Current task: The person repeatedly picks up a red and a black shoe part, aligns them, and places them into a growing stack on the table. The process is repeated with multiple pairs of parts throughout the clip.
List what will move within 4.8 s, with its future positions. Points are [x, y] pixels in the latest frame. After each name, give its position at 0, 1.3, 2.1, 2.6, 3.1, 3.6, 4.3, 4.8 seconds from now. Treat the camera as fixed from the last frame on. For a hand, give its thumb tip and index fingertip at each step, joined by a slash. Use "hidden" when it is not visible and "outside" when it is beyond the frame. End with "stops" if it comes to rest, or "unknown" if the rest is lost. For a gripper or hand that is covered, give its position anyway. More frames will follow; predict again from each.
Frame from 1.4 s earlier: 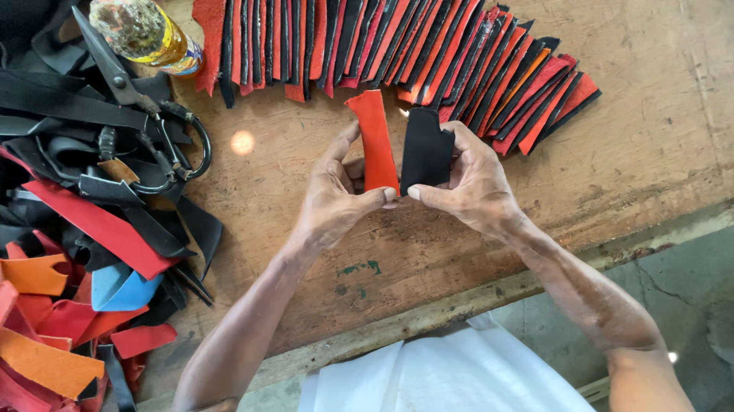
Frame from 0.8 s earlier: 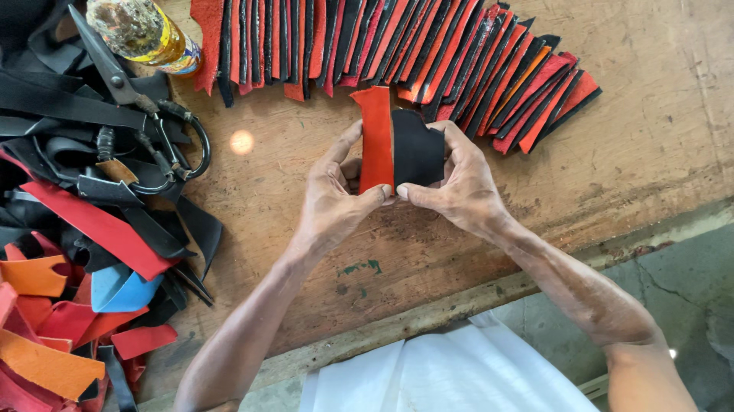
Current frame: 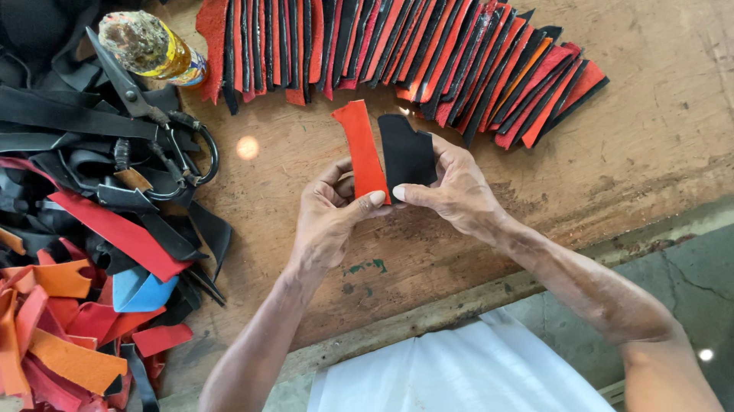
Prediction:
red leather piece with notched top: [364, 152] [362, 154] [363, 166] [364, 177] [361, 183] [364, 184] [367, 187] [371, 181]
wide black leather piece: [407, 156] [401, 163] [399, 176] [402, 185] [399, 191] stops
left hand: [380, 195]/[371, 159] [376, 192]/[369, 162] [373, 192]/[366, 165] [374, 197]/[365, 164] [374, 197]/[372, 174] stops
right hand: [398, 192]/[396, 154] [393, 197]/[392, 161] [392, 200]/[386, 183] [390, 202]/[380, 178] [391, 201]/[385, 192] [395, 191]/[384, 179] stops

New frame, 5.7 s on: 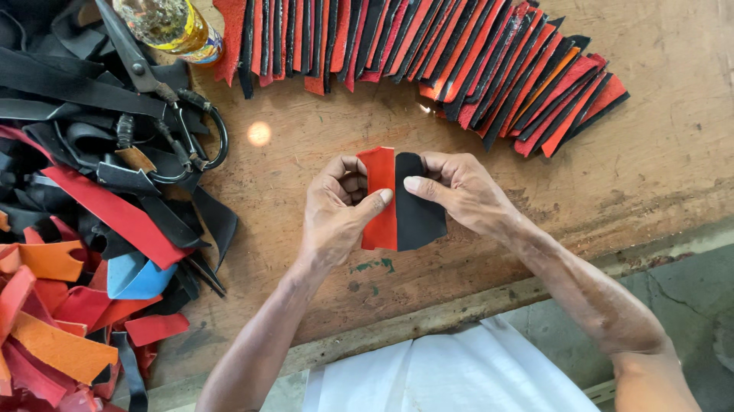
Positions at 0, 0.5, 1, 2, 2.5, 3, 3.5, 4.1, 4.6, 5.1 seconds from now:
red leather piece with notched top: [380, 197] [378, 200] [375, 210] [375, 213] [375, 213] [384, 225] [385, 229] [382, 234] [378, 220] [363, 189]
wide black leather piece: [419, 203] [418, 204] [414, 212] [414, 217] [414, 216] [419, 222] [417, 231] [414, 233] [413, 216] [400, 188]
left hand: [390, 191]/[376, 170] [385, 189]/[378, 158] [387, 192]/[380, 159] [384, 186]/[376, 160] [384, 184]/[377, 160] [381, 185]/[384, 178] [382, 187]/[383, 189] [384, 186]/[377, 193] [376, 181]/[380, 177] [371, 178]/[373, 162]
right hand: [409, 184]/[396, 173] [408, 183]/[395, 174] [406, 184]/[396, 184] [406, 186]/[401, 178] [404, 184]/[400, 178] [402, 189]/[397, 177] [397, 190]/[397, 182] [390, 191]/[392, 182] [394, 182]/[396, 179] [399, 178]/[397, 167]

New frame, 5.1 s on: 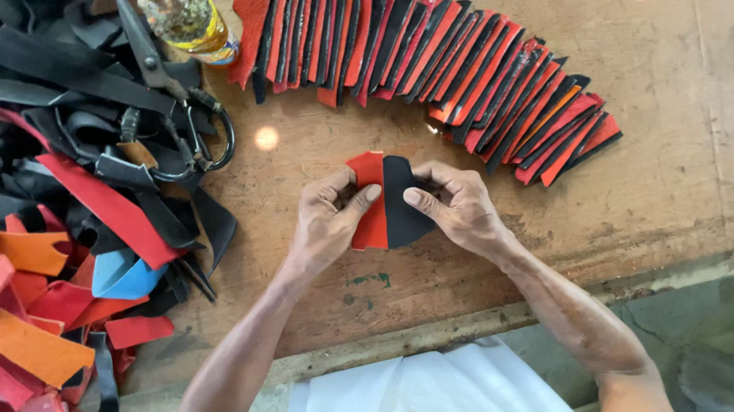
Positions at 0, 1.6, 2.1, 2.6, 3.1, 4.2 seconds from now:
red leather piece with notched top: [370, 204] [394, 143] outside outside outside hidden
wide black leather piece: [405, 206] [433, 148] outside outside outside hidden
tapered red leather strip: [603, 133] [603, 133] [603, 133] [603, 133] [638, 136] [470, 250]
pointed black leather piece: [600, 149] [600, 149] [600, 149] [600, 149] [647, 153] [505, 211]
left hand: [378, 194]/[381, 179] [393, 193]/[391, 167] [407, 198]/[408, 188] [417, 207]/[416, 183] [595, 187]/[656, 145] [483, 226]/[490, 194]
right hand: [405, 196]/[403, 186] [451, 166]/[460, 132] outside [625, 28]/outside [611, 161]/[663, 129] [503, 275]/[486, 264]

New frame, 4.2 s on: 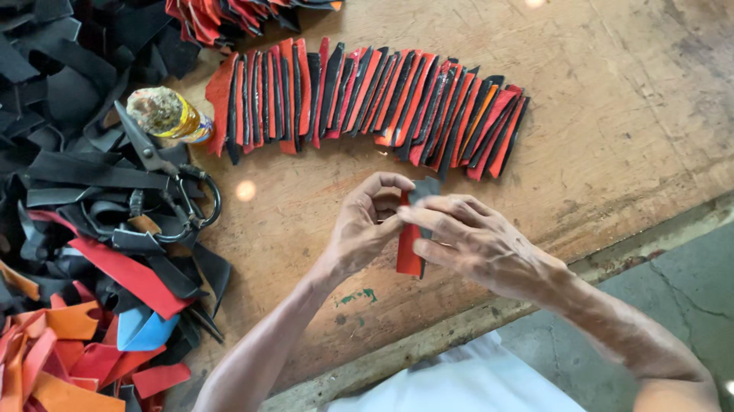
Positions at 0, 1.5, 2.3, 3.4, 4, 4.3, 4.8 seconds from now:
tapered red leather strip: [408, 238] [339, 225] [311, 188] [319, 187] [323, 189] [326, 189] [332, 196]
pointed black leather piece: [427, 197] [362, 216] [354, 183] [348, 182] [348, 185] [350, 186] [357, 193]
left hand: [410, 214]/[410, 185] [330, 204]/[331, 188] [331, 218]/[319, 184] [336, 220]/[336, 190] [341, 224]/[336, 193] [342, 224]/[337, 194] [344, 226]/[344, 201]
right hand: [441, 254]/[419, 246] [354, 206]/[349, 185] [373, 220]/[365, 178] [354, 217]/[355, 185] [352, 222]/[353, 188] [352, 226]/[352, 191] [359, 222]/[350, 196]

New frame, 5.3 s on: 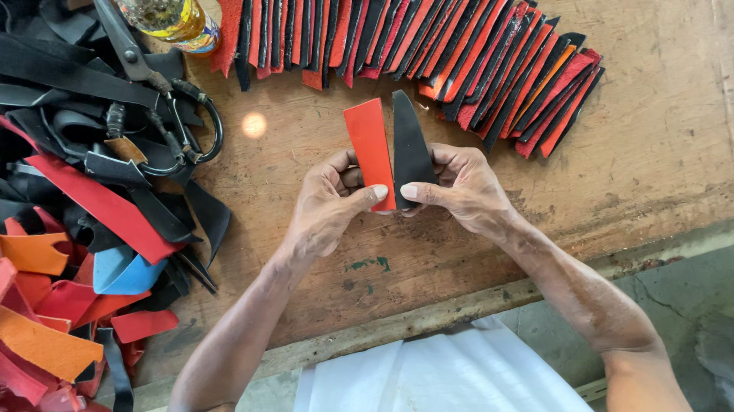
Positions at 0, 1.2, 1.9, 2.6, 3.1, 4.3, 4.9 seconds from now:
tapered red leather strip: [370, 154] [374, 164] [387, 180] [381, 179] [379, 185] [382, 200] [385, 212]
pointed black leather piece: [412, 154] [411, 164] [423, 182] [414, 184] [415, 190] [416, 205] [419, 215]
left hand: [383, 190]/[380, 156] [388, 187]/[385, 147] [395, 201]/[396, 168] [388, 185]/[384, 157] [388, 185]/[387, 161] [386, 185]/[385, 161] [392, 189]/[389, 164]

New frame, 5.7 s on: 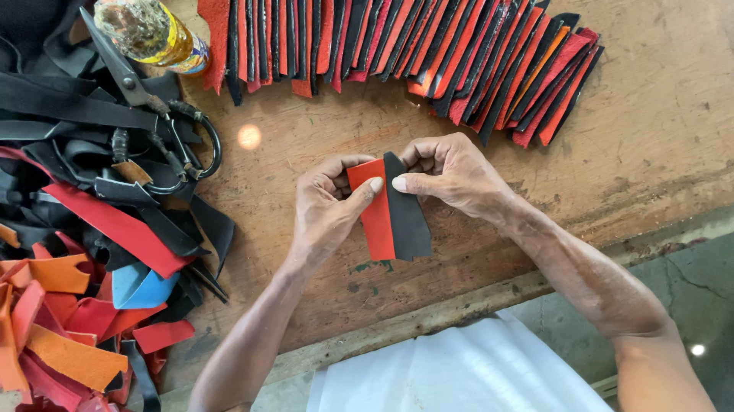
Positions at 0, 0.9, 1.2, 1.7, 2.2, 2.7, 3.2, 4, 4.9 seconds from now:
tapered red leather strip: [374, 211] [387, 220] [390, 227] [384, 229] [375, 213] [372, 197] [366, 176] [353, 194] outside
pointed black leather piece: [406, 212] [420, 214] [423, 219] [416, 224] [405, 209] [401, 197] [392, 165] [377, 177] outside
left hand: [378, 181]/[378, 161] [376, 181]/[379, 179] [376, 182]/[383, 180] [378, 177]/[383, 178] [372, 173]/[376, 167] [371, 175]/[375, 160] [374, 172]/[371, 173] [324, 149]/[349, 147] [386, 154]/[385, 146]
right hand: [398, 183]/[391, 173] [395, 182]/[390, 174] [393, 181]/[388, 177] [390, 178]/[391, 178] [387, 178]/[390, 171] [378, 169]/[388, 165] [379, 171]/[397, 172] [389, 199]/[375, 179] outside

